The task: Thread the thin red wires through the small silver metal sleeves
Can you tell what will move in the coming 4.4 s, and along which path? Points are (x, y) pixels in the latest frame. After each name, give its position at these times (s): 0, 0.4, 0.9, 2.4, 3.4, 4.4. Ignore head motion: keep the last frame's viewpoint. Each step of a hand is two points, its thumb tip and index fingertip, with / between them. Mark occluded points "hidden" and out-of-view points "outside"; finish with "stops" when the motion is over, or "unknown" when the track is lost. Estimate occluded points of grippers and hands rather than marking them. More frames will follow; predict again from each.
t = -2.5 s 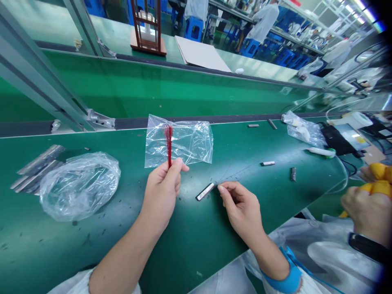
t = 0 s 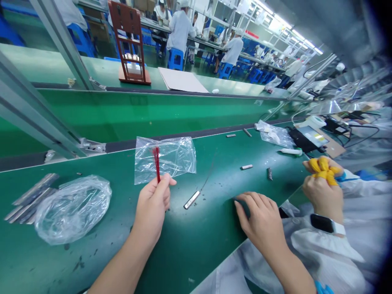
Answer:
bundle of thin red wires: (157, 167) (162, 170) (198, 191) (184, 187) hidden (165, 172)
left hand: (168, 173)/(172, 184) (172, 174)/(176, 187) (203, 201)/(203, 212) (202, 193)/(194, 208) unknown
right hand: (235, 200)/(235, 200) (215, 190)/(214, 194) (216, 208)/(215, 216) (202, 197)/(195, 198) (209, 196)/(208, 204) (203, 195)/(203, 202)

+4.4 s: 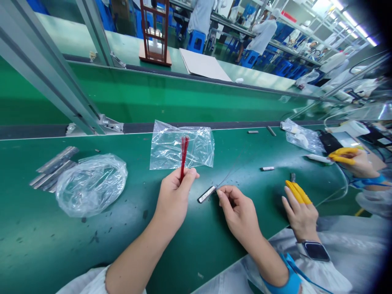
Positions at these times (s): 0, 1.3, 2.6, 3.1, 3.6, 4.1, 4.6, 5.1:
bundle of thin red wires: (183, 161) (181, 158) (117, 148) (183, 164) (189, 166) (212, 183) (168, 154) (168, 154)
single thin red wire: (225, 177) (230, 171) (230, 171) (230, 171) (230, 171) (227, 174) (225, 176) hidden
left hand: (195, 168)/(198, 178) (189, 164)/(195, 178) (127, 141)/(145, 149) (203, 171)/(205, 180) (208, 179)/(204, 190) (216, 191)/(217, 198) (178, 159)/(187, 172) (177, 158)/(187, 172)
right hand: (219, 191)/(217, 197) (222, 193)/(224, 192) (223, 226)/(219, 233) (208, 193)/(204, 205) (215, 196)/(205, 199) (211, 205)/(211, 214) (218, 192)/(215, 196) (216, 192)/(212, 195)

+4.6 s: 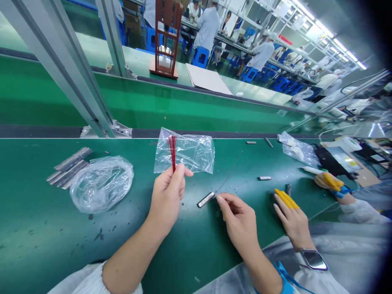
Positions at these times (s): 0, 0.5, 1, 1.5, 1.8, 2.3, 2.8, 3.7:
bundle of thin red wires: (173, 158) (174, 158) (175, 157) (179, 160) (182, 161) (187, 170) (194, 174) (189, 174)
single thin red wire: (225, 181) hidden hidden hidden hidden hidden hidden (240, 168)
right hand: (218, 198)/(214, 201) (216, 197)/(212, 201) (214, 197)/(210, 200) (217, 198)/(219, 198) (225, 206)/(222, 220) (196, 217)/(193, 219) (197, 218)/(194, 216) (201, 214)/(195, 219)

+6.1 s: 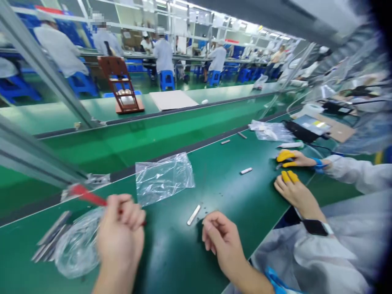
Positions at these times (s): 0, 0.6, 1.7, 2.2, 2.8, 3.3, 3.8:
bundle of thin red wires: (103, 203) (170, 205) (180, 217) (183, 215) (187, 214) (147, 197) (147, 198)
left hand: (114, 195)/(123, 207) (189, 209)/(190, 208) (197, 216)/(195, 212) unknown
right hand: (204, 220)/(203, 230) (200, 219)/(200, 227) (199, 229)/(196, 235) (207, 211)/(204, 216) (204, 215)/(204, 221) (202, 211)/(202, 217) (202, 212)/(200, 216)

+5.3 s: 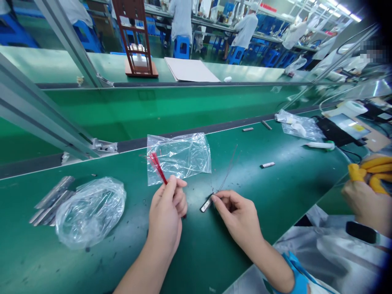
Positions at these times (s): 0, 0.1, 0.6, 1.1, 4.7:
bundle of thin red wires: (162, 176) (162, 176) (161, 175) (162, 175) (172, 178)
left hand: (175, 172)/(183, 186) (175, 172)/(183, 186) (174, 172)/(182, 186) (178, 171)/(184, 186) (185, 174)/(191, 189)
right hand: (213, 196)/(213, 200) (214, 196)/(213, 201) (213, 197)/(214, 199) (212, 194)/(211, 199) (203, 231)/(200, 232)

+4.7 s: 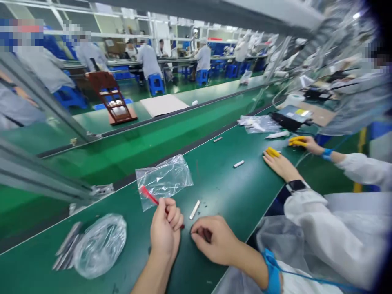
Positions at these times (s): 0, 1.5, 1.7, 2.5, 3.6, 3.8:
bundle of thin red wires: (154, 201) hidden (168, 215) (176, 216) (146, 201) (146, 201)

